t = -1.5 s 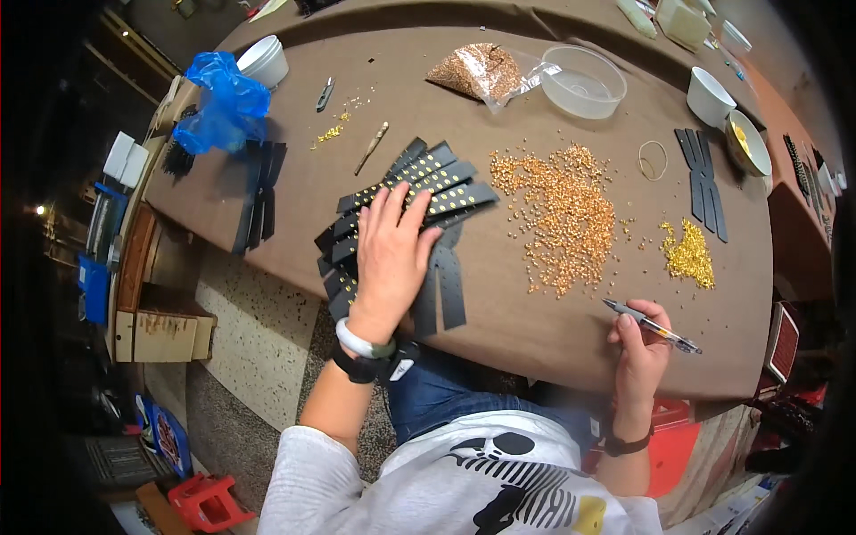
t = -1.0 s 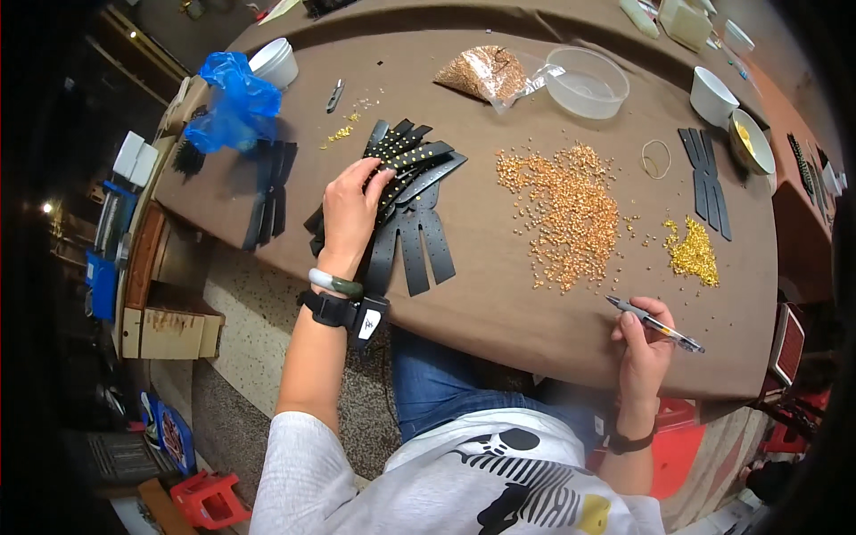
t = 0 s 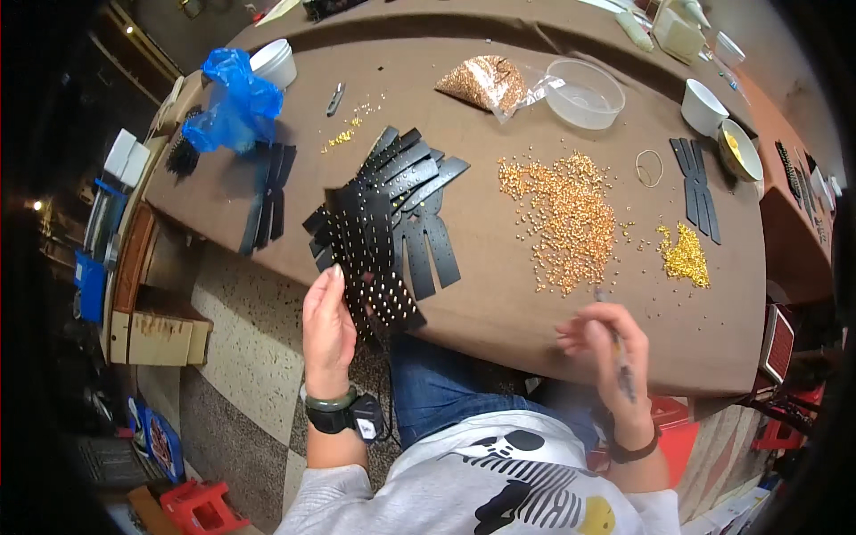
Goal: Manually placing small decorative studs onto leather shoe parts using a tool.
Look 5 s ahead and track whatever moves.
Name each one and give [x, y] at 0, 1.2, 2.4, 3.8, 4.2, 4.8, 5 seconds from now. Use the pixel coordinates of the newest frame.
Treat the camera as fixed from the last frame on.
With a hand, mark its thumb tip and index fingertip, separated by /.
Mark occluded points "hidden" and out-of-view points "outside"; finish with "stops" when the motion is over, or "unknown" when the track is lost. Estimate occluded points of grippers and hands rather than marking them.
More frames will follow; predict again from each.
black leather shoe piece with studs on both halves: [370, 272] [416, 237] [470, 274] [471, 286] [470, 285] [465, 266] [521, 337]
black leather shoe piece with one plain half: [421, 225] [536, 152] [724, 307] stops
black and clear pen: [618, 350] [680, 294] [758, 379] [663, 300] [697, 257] [700, 206] [700, 206]
left hand: [337, 268]/[357, 263] [384, 234]/[396, 228] [457, 280]/[452, 259] [483, 360]/[485, 353] [465, 318]/[472, 282] [448, 292]/[456, 262] [515, 364]/[532, 338]
right hand: [592, 322]/[579, 314] [634, 225]/[656, 197] [764, 357]/[752, 328] [636, 303]/[632, 308] [690, 283]/[693, 264] [722, 217]/[724, 215] [721, 221]/[722, 214]

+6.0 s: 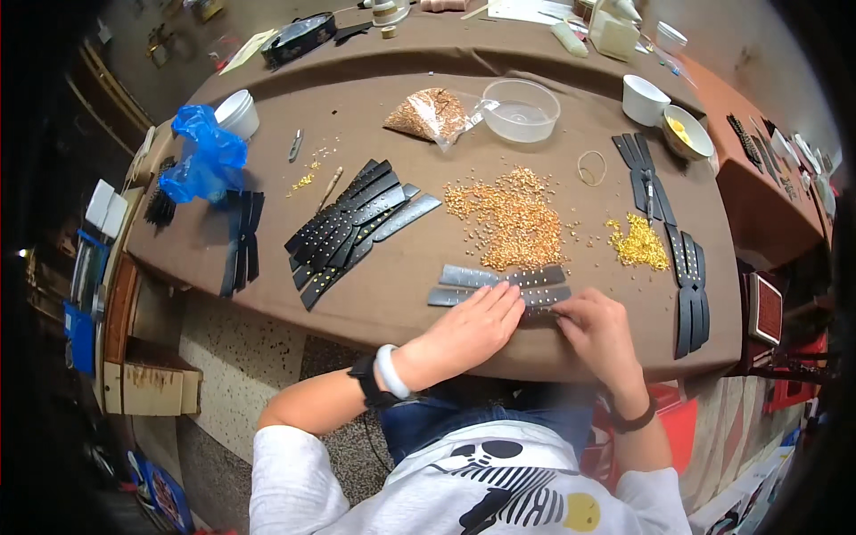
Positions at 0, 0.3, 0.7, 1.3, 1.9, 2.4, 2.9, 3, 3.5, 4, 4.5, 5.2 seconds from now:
black leather shoe piece with studs on both halves: [502, 289] [508, 317] [512, 319] [522, 314] [517, 319] [517, 308] stops
thin wax-tipped stud picking stick: [330, 189] [330, 189] [328, 185] [445, 223] [616, 288] [579, 291] [581, 289] [589, 287] [595, 282] [613, 269] [594, 276] [607, 291]
left hand: [508, 328]/[518, 299] [352, 197]/[347, 195] [322, 195]/[315, 203] [465, 299]/[467, 296] [520, 364]/[527, 340] [522, 349]/[529, 331] [516, 345]/[519, 333] [516, 342]/[519, 332] [516, 342]/[519, 331] [520, 355]/[524, 341] [519, 351]/[525, 340] [533, 341]/[533, 252]
right hand: [563, 324]/[560, 309] [571, 342]/[566, 331] [572, 343]/[571, 332] [545, 352]/[542, 326] [599, 278]/[596, 277] [556, 286]/[561, 284] [559, 284]/[563, 282] [563, 281]/[567, 282] [577, 278]/[575, 280] [610, 266]/[606, 251] [586, 275]/[583, 268] [603, 288]/[596, 280]

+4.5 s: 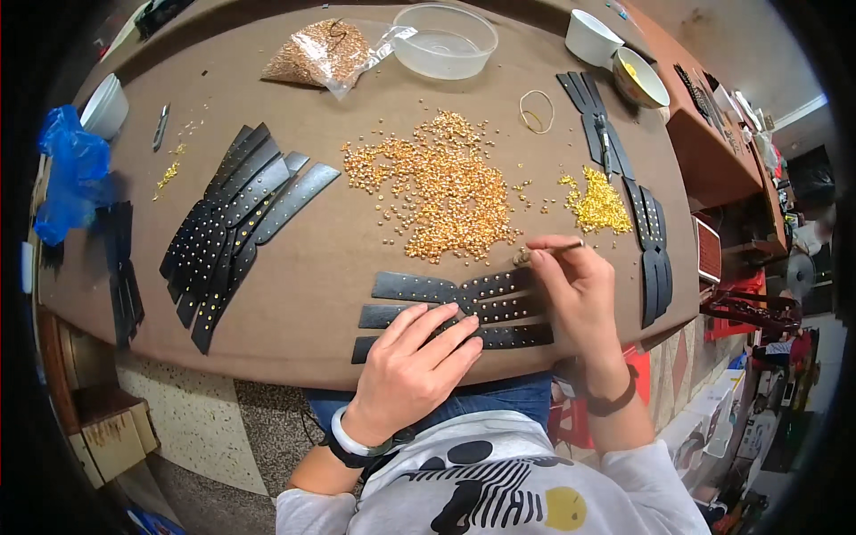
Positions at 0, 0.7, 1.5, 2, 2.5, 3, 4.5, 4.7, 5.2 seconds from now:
thin wax-tipped stud picking stick: [550, 250] [568, 268] [543, 259] [524, 257] [552, 316] [541, 323] [540, 317] stops
left hand: [468, 355]/[474, 343] [484, 342]/[469, 227] [468, 374]/[451, 324] [470, 374]/[450, 326] [474, 395]/[474, 346] [472, 395]/[474, 348] [507, 338]/[506, 325] [502, 334]/[504, 326] [499, 326]/[503, 319]
right hand: [540, 251]/[534, 240] [565, 266]/[552, 255] [526, 262]/[524, 249] [511, 263]/[509, 246] [541, 316]/[534, 314] [523, 325]/[524, 321] [548, 306]/[532, 310] stops

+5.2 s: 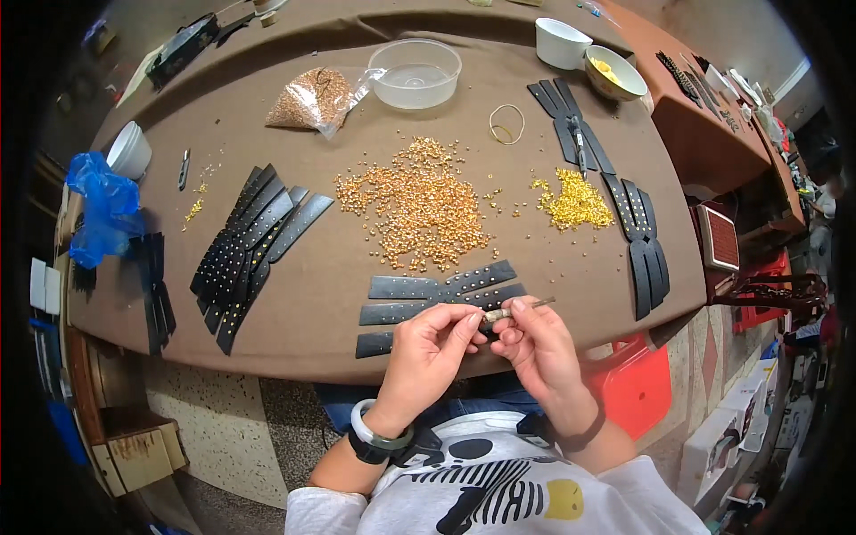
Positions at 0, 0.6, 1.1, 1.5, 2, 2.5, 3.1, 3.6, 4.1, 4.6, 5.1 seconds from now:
thin wax-tipped stud picking stick: [515, 309] [519, 288] [526, 283] [543, 303] [550, 320] [520, 322] [535, 327] [525, 358] [540, 355] [529, 352] [538, 351]
left hand: [476, 321]/[482, 316] [470, 283]/[479, 277] [463, 266]/[466, 253] [490, 300]/[497, 289] [493, 304]/[492, 301] [493, 313]/[504, 300] [526, 337]/[529, 330] [536, 375]/[535, 367] [521, 371]/[518, 365] [511, 369]/[506, 364] [522, 370]/[517, 365]
right hand: [523, 300]/[507, 303] [517, 286]/[503, 282] [519, 285]/[509, 265] [537, 300]/[522, 288] [547, 322]/[537, 305] [523, 344]/[510, 328] [554, 339]/[555, 322] [627, 331]/[628, 320] [575, 351]/[578, 336] [571, 347]/[569, 332] [570, 332]/[581, 336]

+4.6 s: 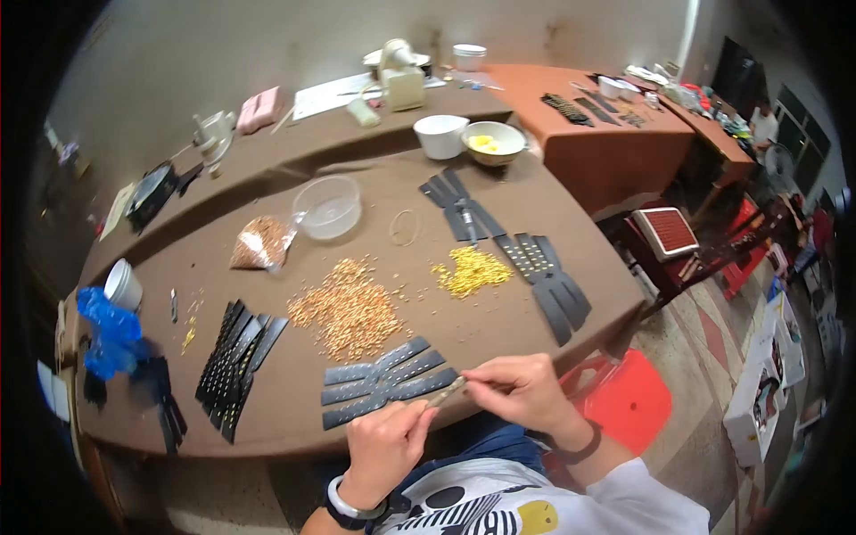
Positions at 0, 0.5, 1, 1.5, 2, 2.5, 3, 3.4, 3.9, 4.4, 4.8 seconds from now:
thin wax-tipped stud picking stick: [440, 397] [450, 395] [423, 399] [433, 403] [432, 409] [434, 407] [433, 401] [443, 399] [447, 401] [482, 353] [454, 335]
left hand: [432, 414]/[426, 411] [442, 413]/[438, 410] [418, 413]/[428, 420] [427, 416]/[436, 415] [428, 415]/[432, 402] [419, 414]/[426, 400] [424, 413]/[429, 399] [445, 409]/[446, 391] [445, 422]/[448, 419] [424, 410]/[414, 391] [422, 421]/[413, 388]
right hand: [474, 385]/[468, 374] [474, 374]/[480, 375] [499, 353]/[498, 356] [448, 391]/[442, 377] [439, 417]/[434, 403] [453, 401]/[443, 398] [449, 398]/[437, 390] [455, 398]/[452, 392] [463, 373]/[458, 360] [454, 358]/[447, 348] [434, 341]/[437, 336]

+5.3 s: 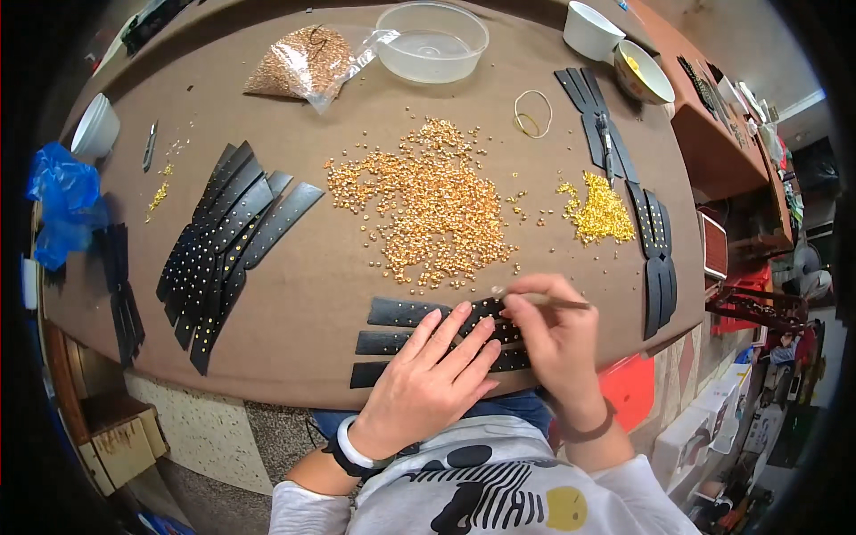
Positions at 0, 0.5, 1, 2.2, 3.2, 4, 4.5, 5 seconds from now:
thin wax-tipped stud picking stick: [542, 298] [517, 294] [538, 299] [560, 360] [505, 288] [561, 328] [562, 324] [563, 320]
left hand: [487, 386]/[493, 348] [491, 385]/[493, 342] [481, 379]/[476, 366] [478, 376]/[476, 365] [477, 364]/[479, 351] unknown
right hand: [512, 299]/[515, 286] [491, 297]/[495, 284] [511, 301]/[514, 291] [533, 356]/[540, 353] [477, 288]/[481, 282] [542, 329]/[538, 327] unknown

